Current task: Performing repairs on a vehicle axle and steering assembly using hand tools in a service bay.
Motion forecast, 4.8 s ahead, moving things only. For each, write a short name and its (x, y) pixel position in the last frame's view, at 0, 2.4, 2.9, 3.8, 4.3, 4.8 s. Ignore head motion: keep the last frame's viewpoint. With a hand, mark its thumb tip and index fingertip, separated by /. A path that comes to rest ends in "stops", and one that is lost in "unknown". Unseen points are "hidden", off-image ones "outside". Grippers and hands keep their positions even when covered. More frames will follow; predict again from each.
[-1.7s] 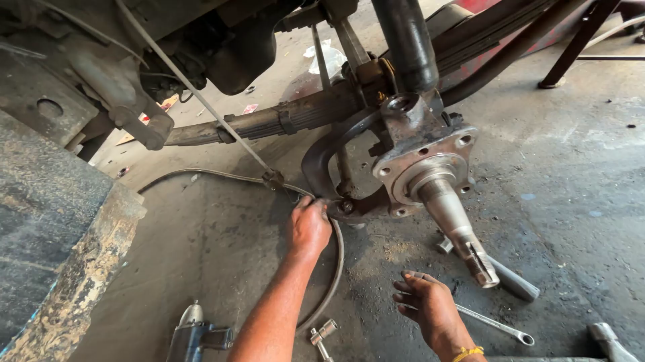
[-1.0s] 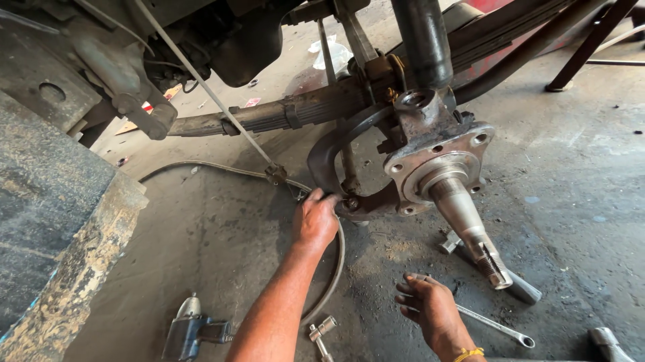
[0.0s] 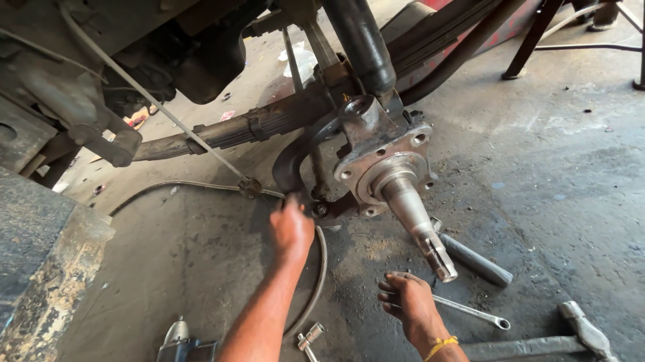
thin metal cotter pin: hidden hidden outside (442, 267) (442, 262) (402, 252)
left hand: (300, 213)/(303, 196) (347, 185)/(340, 190) (403, 156)/(395, 159) (306, 214)/(304, 211) (283, 213)/(278, 210) (380, 316)/(372, 315)

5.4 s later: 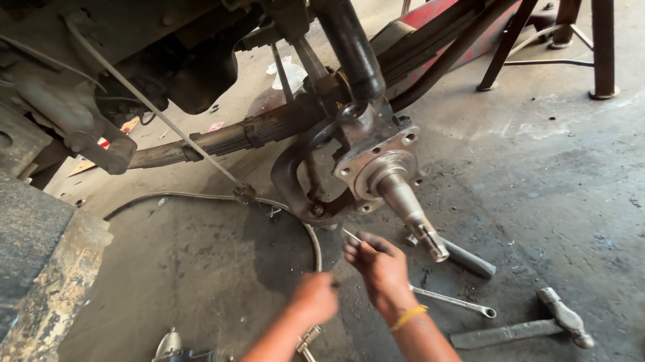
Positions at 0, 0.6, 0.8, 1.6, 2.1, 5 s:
thin metal cotter pin: (351, 235) (305, 232) (314, 248) hidden hidden hidden
socket wrench with sliding bar handle: (306, 346) (306, 346) (306, 346) (306, 346) (306, 346) (289, 245)
left hand: (333, 294)/(339, 286) (297, 254)/(300, 253) (312, 240)/(320, 238) (299, 211)/(314, 200) (300, 210)/(313, 200) (288, 221)/(284, 220)
right hand: (367, 241)/(362, 235) (322, 238)/(321, 243) (312, 254)/(313, 256) (360, 277)/(363, 261) (363, 278)/(365, 264) unknown

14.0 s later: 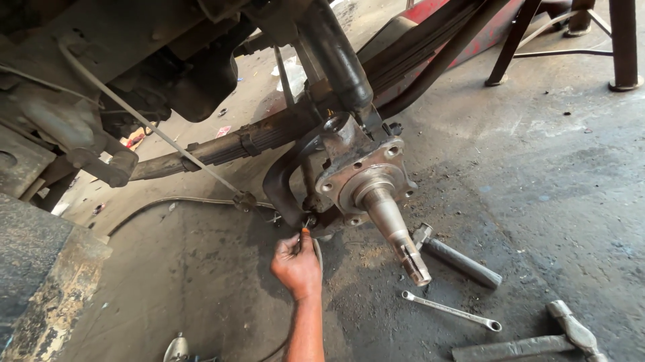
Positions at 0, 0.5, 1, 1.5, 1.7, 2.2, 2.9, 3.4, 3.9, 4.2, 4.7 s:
thin metal cotter pin: (304, 228) (310, 236) (320, 239) (330, 242) (328, 239) (322, 230) (322, 223) (329, 223) (332, 222) stops
left hand: (304, 231)/(302, 237) (314, 232)/(312, 236) (331, 231)/(332, 234) (336, 245)/(339, 246) (329, 252)/(334, 255) (291, 236)/(299, 242) (313, 235)/(317, 239) (321, 229)/(325, 227) (295, 224)/(299, 224) (286, 218)/(293, 221) (282, 219)/(288, 223)

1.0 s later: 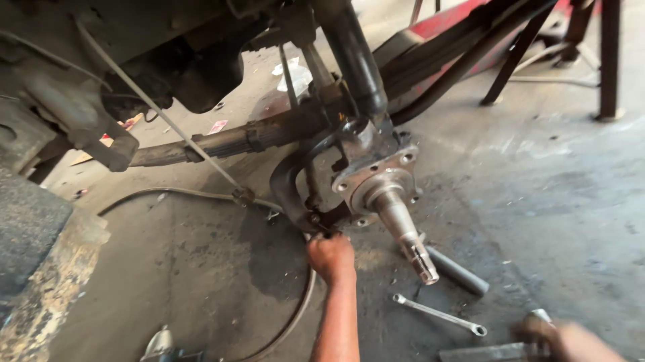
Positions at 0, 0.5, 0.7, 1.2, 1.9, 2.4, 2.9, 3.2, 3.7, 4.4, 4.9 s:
thin metal cotter pin: (326, 240) (332, 244) (330, 240) (323, 231) (323, 224) (328, 224) (331, 224) (332, 223) (336, 223) (321, 219) (327, 225)
left hand: (338, 232)/(337, 236) (343, 246)/(346, 248) (336, 252)/(340, 255) (296, 235)/(303, 241) (320, 235)/(323, 239) (328, 229)/(332, 228) (301, 223)/(305, 224) (295, 217)/(301, 220) (291, 218)/(296, 222) (307, 224)/(304, 219) (313, 232)/(304, 216)

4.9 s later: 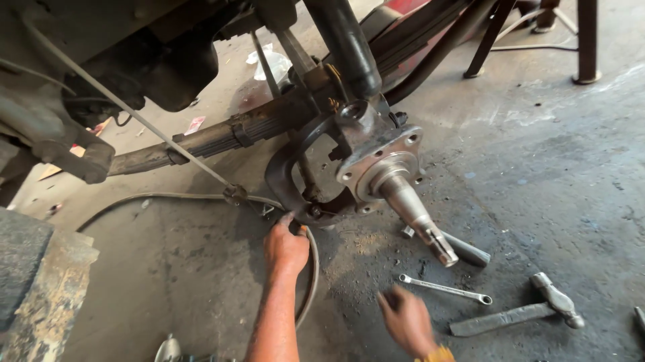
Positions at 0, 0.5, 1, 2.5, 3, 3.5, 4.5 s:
thin metal cotter pin: (320, 219) (324, 225) (328, 232) (366, 334) stops
socket wrench with sliding bar handle: hidden hidden hidden hidden (309, 293) (322, 270) (356, 232)
left hand: (304, 228)/(293, 211) (315, 225)/(304, 221) (316, 226)/(305, 215) unknown
right hand: (379, 298)/(388, 303) (343, 217)/(345, 218) (348, 237)/(351, 250) (408, 327)/(411, 322) unknown

